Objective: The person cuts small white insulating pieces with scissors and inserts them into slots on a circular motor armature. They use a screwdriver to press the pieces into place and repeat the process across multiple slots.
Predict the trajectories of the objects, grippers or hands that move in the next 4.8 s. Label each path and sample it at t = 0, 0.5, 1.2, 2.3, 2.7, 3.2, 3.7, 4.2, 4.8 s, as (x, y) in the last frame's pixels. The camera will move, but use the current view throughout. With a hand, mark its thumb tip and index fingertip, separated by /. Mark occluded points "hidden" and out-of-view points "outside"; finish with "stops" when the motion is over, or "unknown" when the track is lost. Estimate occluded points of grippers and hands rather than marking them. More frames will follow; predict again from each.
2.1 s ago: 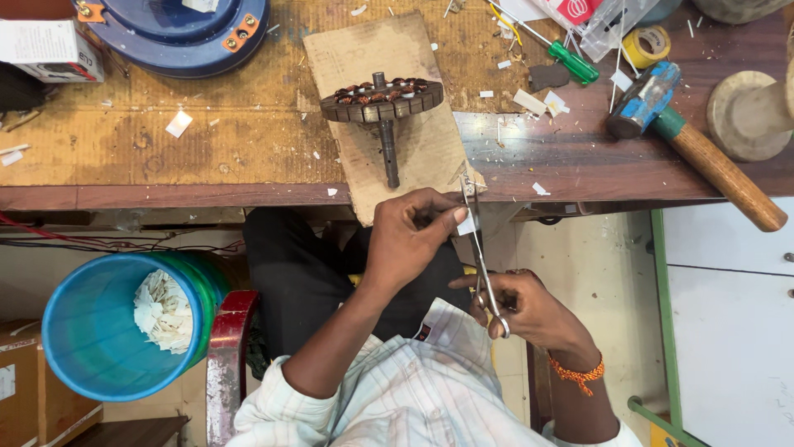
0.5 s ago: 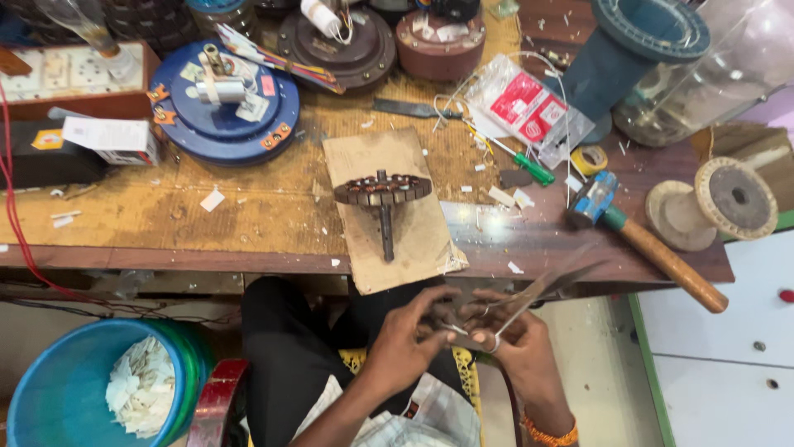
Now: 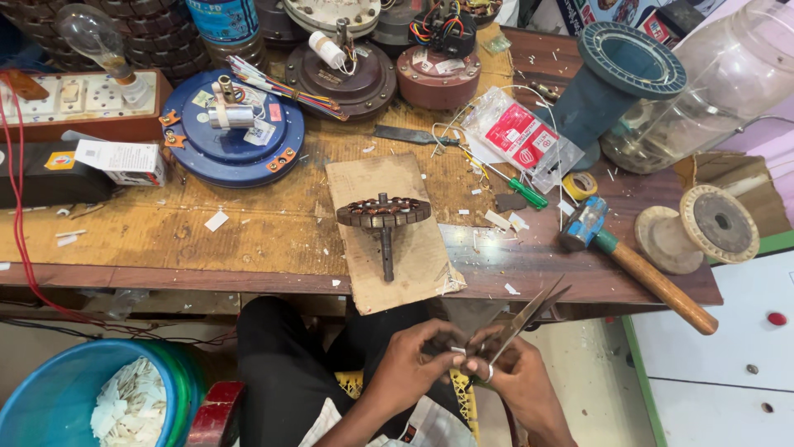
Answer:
metal scissors: (516, 325) (498, 325) (457, 354) (459, 348) (554, 302) (566, 316) (477, 353) (469, 354) (475, 351)
small white insulating piece: (458, 351) (456, 362) (443, 310) (440, 307) (449, 294) (484, 338) (464, 316) (456, 316) (451, 305)
left hand: (460, 359)/(458, 344) (454, 361)/(460, 350) (436, 302)/(437, 296) (436, 296)/(435, 292) (437, 293)/(438, 286) (475, 344)/(478, 325) (456, 315)/(455, 306) (450, 313)/(450, 309) (447, 301)/(448, 299)
right hand: (469, 365)/(474, 343) (457, 357)/(462, 340) (451, 431)/(426, 380) (465, 421)/(451, 398) (513, 361)/(489, 332) (490, 340)/(504, 324) (468, 430)/(453, 381) (464, 435)/(449, 389) (481, 419)/(466, 392)

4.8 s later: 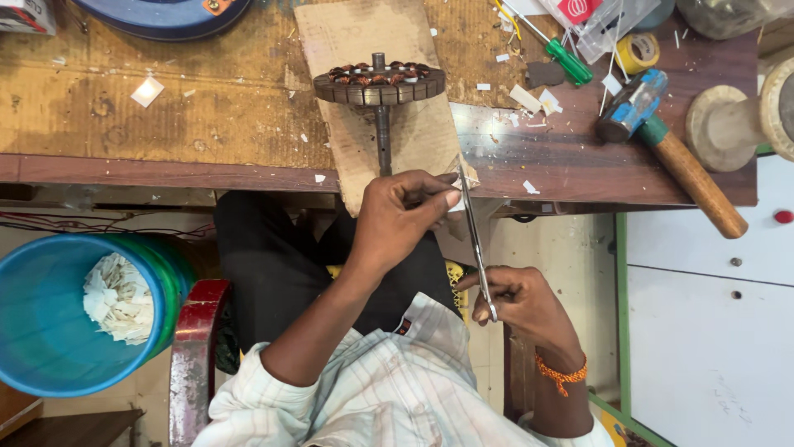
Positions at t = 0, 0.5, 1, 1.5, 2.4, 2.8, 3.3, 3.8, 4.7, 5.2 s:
metal scissors: (476, 246) (520, 154) (518, 142) stops
small white insulating piece: (457, 199) (448, 198) (447, 202) (448, 214) (443, 204) (447, 198) (458, 193) (441, 206) (438, 206) (458, 176)
left hand: (452, 195)/(453, 192) (444, 204)/(441, 197) (441, 209)/(441, 205) (441, 219)/(444, 213) (435, 218)/(431, 204) (439, 214)/(437, 197) (454, 200)/(453, 188) (436, 208)/(437, 203) (431, 217)/(428, 213) (440, 208)/(445, 197)
right hand: (477, 310)/(463, 284) (548, 201)/(554, 171) (458, 213)/(458, 195) (458, 220)/(459, 212) (451, 209)/(451, 194) (448, 198)/(451, 194) (464, 190)/(469, 174) (450, 209)/(455, 202) (442, 203)/(436, 199) (489, 189)/(488, 181)

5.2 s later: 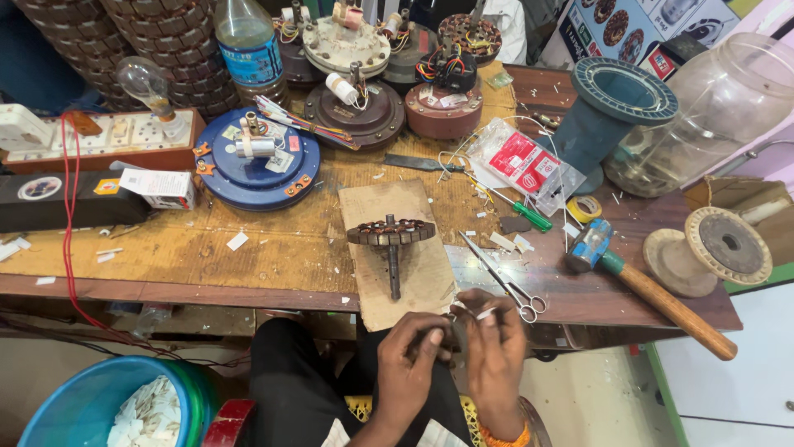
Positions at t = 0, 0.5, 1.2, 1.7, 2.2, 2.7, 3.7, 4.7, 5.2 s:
small white insulating piece: (457, 307) (441, 333) (441, 355) (439, 381) (474, 336) (476, 304) (416, 266) (426, 250) (424, 248)
circular motor armature with shaft: (391, 232) (391, 232) (391, 232) (391, 232) (391, 232) (398, 229) (397, 248) (400, 248) (404, 248)
left hand: (441, 331)/(446, 322) (434, 335)/(430, 333) (440, 369)/(437, 346) (431, 385)/(428, 375) (414, 313)/(412, 285) (400, 241)/(400, 193) (401, 262)/(408, 227) (409, 255)/(416, 228) (420, 257)/(422, 228)
right hand: (483, 317)/(482, 310) (447, 338)/(449, 328) (448, 356)/(448, 354) (444, 377)/(446, 382) (476, 342)/(474, 335) (479, 308)/(482, 290) (423, 265)/(425, 260) (435, 250)/(434, 243) (436, 251)/(433, 239)

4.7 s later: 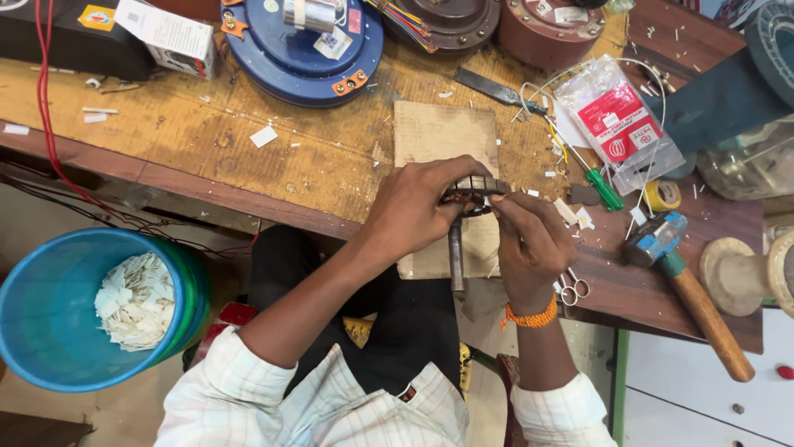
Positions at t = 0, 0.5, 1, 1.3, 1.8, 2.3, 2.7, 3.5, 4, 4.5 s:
small white insulating piece: (486, 201) (490, 201) (491, 210) (491, 214) (487, 216) (494, 204) stops
circular motor armature with shaft: (459, 192) (463, 193) (463, 199) (464, 204) (467, 207) (477, 196) stops
left hand: (465, 202)/(484, 173) (476, 207)/(490, 174) (485, 215)/(494, 171) (476, 222)/(477, 196) (474, 225)/(477, 191) (481, 213)/(470, 196) (486, 215)/(474, 196) stops
right hand: (495, 203)/(501, 197) (502, 208)/(505, 194) (503, 218)/(508, 207) (503, 220)/(510, 211) (504, 227)/(499, 216) (516, 215)/(505, 210) (520, 213)/(513, 202) stops

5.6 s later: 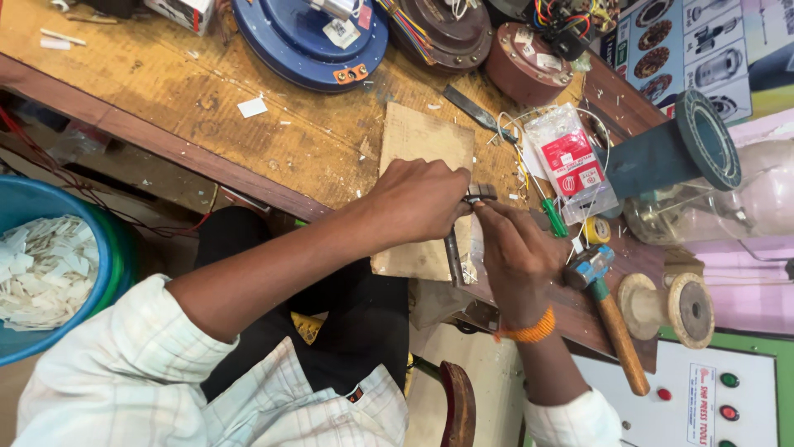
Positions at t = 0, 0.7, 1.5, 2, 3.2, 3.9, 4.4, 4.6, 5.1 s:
circular motor armature with shaft: (465, 195) (461, 193) (431, 252) (422, 253) (394, 229) (404, 253) (418, 243) (418, 252) (429, 216)
left hand: (466, 212)/(450, 194) (461, 205)/(454, 187) (422, 274)/(423, 230) (419, 277)/(420, 241) (393, 246)/(406, 212) (392, 269)/(406, 250) (406, 263)/(429, 236) (421, 269)/(430, 219) (428, 243)/(434, 211)
right hand: (488, 215)/(484, 208) (481, 206)/(481, 199) (438, 265)/(451, 237) (433, 268)/(444, 248) (413, 241)/(425, 212) (428, 270)/(431, 240) (439, 259)/(443, 230) (439, 263)/(443, 232) (547, 234)/(557, 213)

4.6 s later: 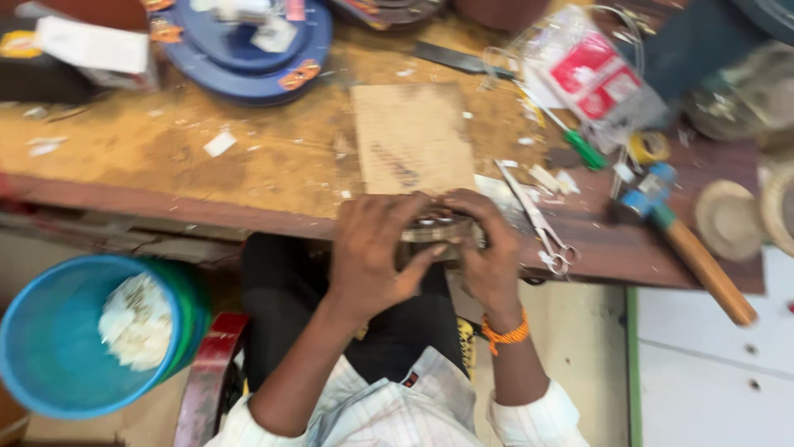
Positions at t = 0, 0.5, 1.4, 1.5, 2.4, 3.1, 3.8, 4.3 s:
circular motor armature with shaft: (431, 230) (428, 191) (427, 196) (425, 196) (429, 197) (422, 195) stops
green-handled screwdriver: (572, 137) (577, 140) (629, 205) (648, 202) (513, 174) (572, 183) (555, 238) (540, 251)
left hand: (432, 251)/(421, 199) (433, 221)/(424, 188) (426, 229)/(430, 174) (422, 230)/(428, 179) (428, 231)/(431, 188) (428, 227)/(421, 187) (491, 264)/(499, 243) (487, 258)/(487, 250)
right hand: (458, 235)/(450, 203) (581, 168)/(587, 140) (711, 191)/(682, 179) (733, 196)/(706, 181) (511, 180)/(541, 142) (595, 173)/(619, 164) (586, 234)/(601, 209) (563, 248)/(596, 233)

